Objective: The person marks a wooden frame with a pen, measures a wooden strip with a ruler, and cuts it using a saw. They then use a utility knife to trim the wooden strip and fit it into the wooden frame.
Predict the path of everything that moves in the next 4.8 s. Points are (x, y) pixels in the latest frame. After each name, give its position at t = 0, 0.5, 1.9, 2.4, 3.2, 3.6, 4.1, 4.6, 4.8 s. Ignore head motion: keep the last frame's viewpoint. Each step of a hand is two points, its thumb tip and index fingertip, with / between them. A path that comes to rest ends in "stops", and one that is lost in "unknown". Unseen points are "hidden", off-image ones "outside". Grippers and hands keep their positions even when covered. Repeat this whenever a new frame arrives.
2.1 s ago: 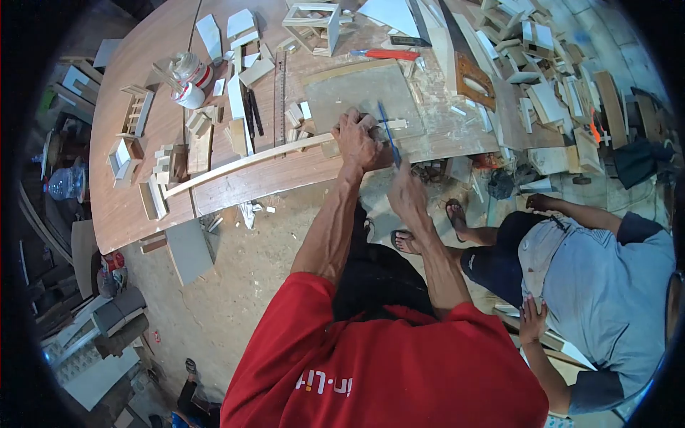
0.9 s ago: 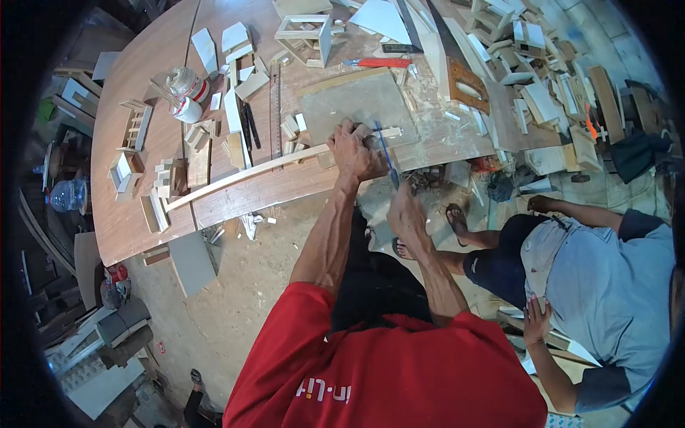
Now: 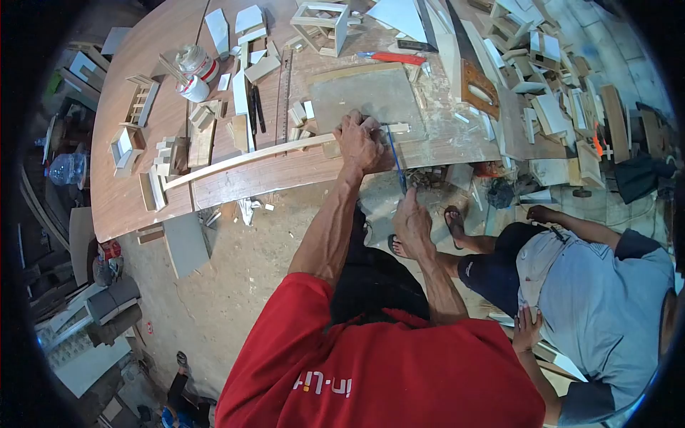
small blue-bladed saw: (401, 179) (400, 179) (432, 172) (433, 160) (432, 144) (429, 143) (444, 106) (436, 96) (435, 94)
long wooden strip: (278, 149) (280, 147) (304, 138) (308, 139) (307, 140) (300, 140) (295, 139) (293, 144) (288, 145)
left hand: (376, 146)/(376, 128) (376, 145)/(376, 125) (407, 131)/(411, 119) (412, 128)/(413, 120) (414, 131)/(415, 123) (413, 129)/(415, 119) (409, 127)/(409, 120) (403, 131)/(405, 112) (399, 127)/(400, 105)
right hand: (400, 200)/(408, 195) (400, 206)/(408, 202) (430, 193)/(438, 189) (431, 185)/(436, 181) (435, 172)/(440, 164) (428, 157)/(434, 151) (447, 125)/(458, 119) (438, 131)/(440, 121) (436, 120)/(436, 112)

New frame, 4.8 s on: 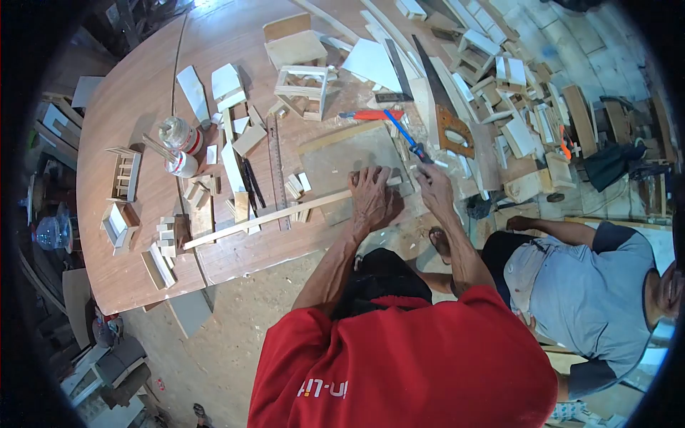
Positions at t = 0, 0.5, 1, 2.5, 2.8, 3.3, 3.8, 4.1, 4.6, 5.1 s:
small cut wooden piece: (394, 181) (359, 155) (338, 148) hidden hidden hidden (348, 149) (357, 142) (352, 149) (365, 162)
red utility knife: (374, 114) (374, 114) (374, 114) (377, 150) (373, 157) (369, 160) (381, 164) (387, 147) (366, 135) (379, 138)
left hand: (390, 190)/(389, 170) (358, 164)/(357, 155) (341, 156)/(334, 148) (356, 161)/(349, 151) (353, 157)/(350, 154) (353, 157)/(350, 155) (348, 157)/(345, 153) (359, 148)/(351, 142) (358, 151)/(354, 145) (351, 150)/(355, 156)
right hand: (420, 175)/(419, 167) (365, 159)/(360, 152) (379, 132)/(382, 139) (384, 156)/(382, 152) (381, 166)/(383, 162) (378, 167)/(379, 163) (389, 171)/(389, 169) (388, 158)/(388, 153) (380, 148)/(377, 131) (372, 175)/(375, 161)

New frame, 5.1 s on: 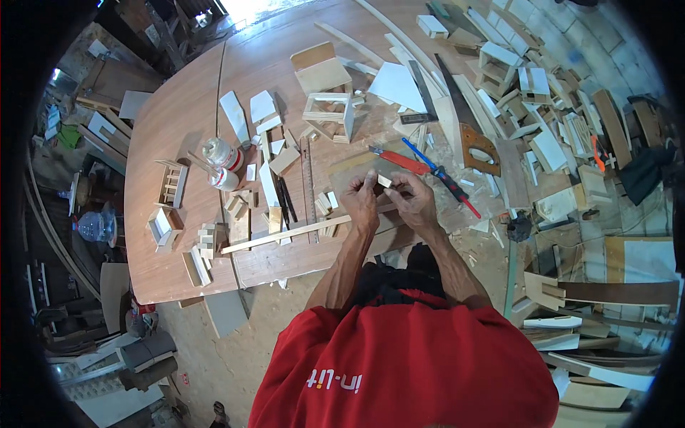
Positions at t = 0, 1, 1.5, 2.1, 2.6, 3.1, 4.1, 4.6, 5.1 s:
small cut wooden piece: (384, 181) (379, 161) (337, 110) hidden hidden hidden hidden hidden hidden
red utility knife: (401, 160) (401, 160) (396, 156) (390, 149) (390, 149) (390, 146) (405, 148) stops
left hand: (371, 170)/(375, 176) (377, 159)/(377, 159) (338, 117)/(337, 112) (331, 94)/(325, 96) (335, 101)/(329, 104) (336, 101)/(330, 102) (338, 107)/(326, 103) (335, 105)/(320, 100) (334, 107)/(319, 100)
right hand: (389, 193)/(393, 180) (388, 169)/(389, 159) (408, 170)/(413, 164) (401, 150)/(398, 153) (396, 155)/(395, 159) (391, 157)/(391, 162) (350, 125)/(348, 132) (349, 118)/(344, 127) (351, 117)/(344, 125)

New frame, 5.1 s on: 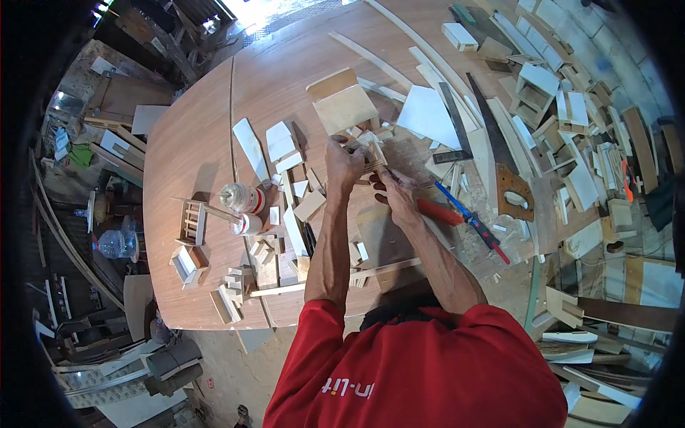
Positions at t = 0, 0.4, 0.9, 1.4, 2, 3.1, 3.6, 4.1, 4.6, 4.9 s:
red utility knife: (438, 212) (438, 212) (438, 212) (433, 213) (484, 253) (474, 287) (457, 281) stops
left hand: (361, 148)/(343, 138) (356, 148)/(339, 136) (415, 244)/(414, 236) (420, 264)/(422, 259) (414, 255)/(411, 250) (436, 268)/(440, 256) (437, 266)/(439, 259) stops
right hand: (380, 167)/(373, 173) (411, 184)/(409, 194) (481, 231)/(482, 216) (440, 221)/(441, 208) (481, 255)/(474, 261) (465, 288)/(467, 283) (446, 288)/(449, 282) stops

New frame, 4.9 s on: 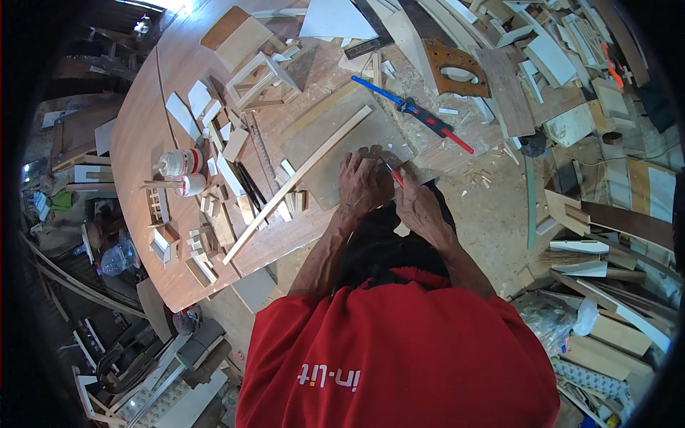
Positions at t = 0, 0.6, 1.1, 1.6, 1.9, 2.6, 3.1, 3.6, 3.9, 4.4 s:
red utility knife: (398, 178) (409, 188) (409, 176) (370, 144) stops
left hand: (377, 167)/(377, 162) (375, 165)/(375, 159) (374, 163)/(373, 154) (273, 113)/(271, 102) (248, 81)/(245, 72) (251, 70)/(236, 71) (257, 69)/(245, 67) (257, 67)/(254, 72) (258, 67)/(256, 73) (258, 68)/(258, 76)
right hand: (395, 188)/(402, 180) (407, 199)/(413, 196) (403, 184)/(411, 180) (375, 151)/(382, 138) (377, 153)/(383, 138) stops

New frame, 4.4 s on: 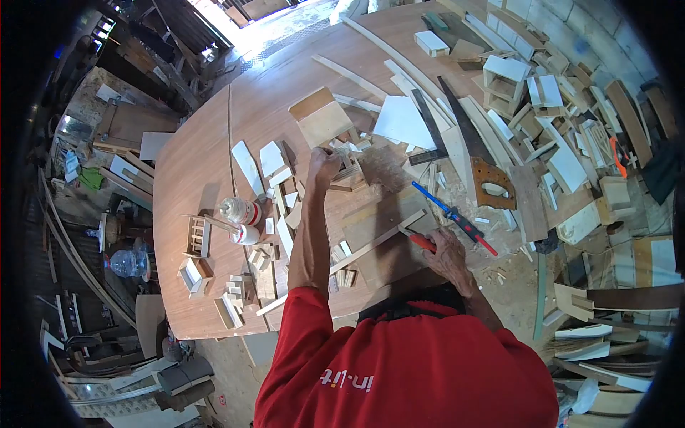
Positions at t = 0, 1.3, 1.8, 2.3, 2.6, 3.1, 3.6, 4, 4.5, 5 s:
small cut wooden piece: hidden hidden (314, 160) (344, 162) (377, 164) (383, 165) (373, 165) (349, 170) (338, 179) (338, 180)
left hand: (339, 155)/(337, 161) (336, 150)/(325, 154) (319, 156)/(318, 156) (344, 161)/(342, 157) (325, 149)/(315, 140) (330, 157)/(329, 155) (331, 166)/(329, 170) (324, 168)/(329, 172) (327, 169)/(331, 170) (330, 176)/(335, 172)
right hand: (426, 251)/(430, 238) (426, 251)/(430, 238) (424, 244)/(430, 230) (349, 169)/(352, 163) (379, 170)/(381, 165) (389, 169)/(384, 158) (375, 172)/(375, 166) (357, 175)/(353, 162) (344, 186)/(341, 174) (342, 186)/(339, 175)

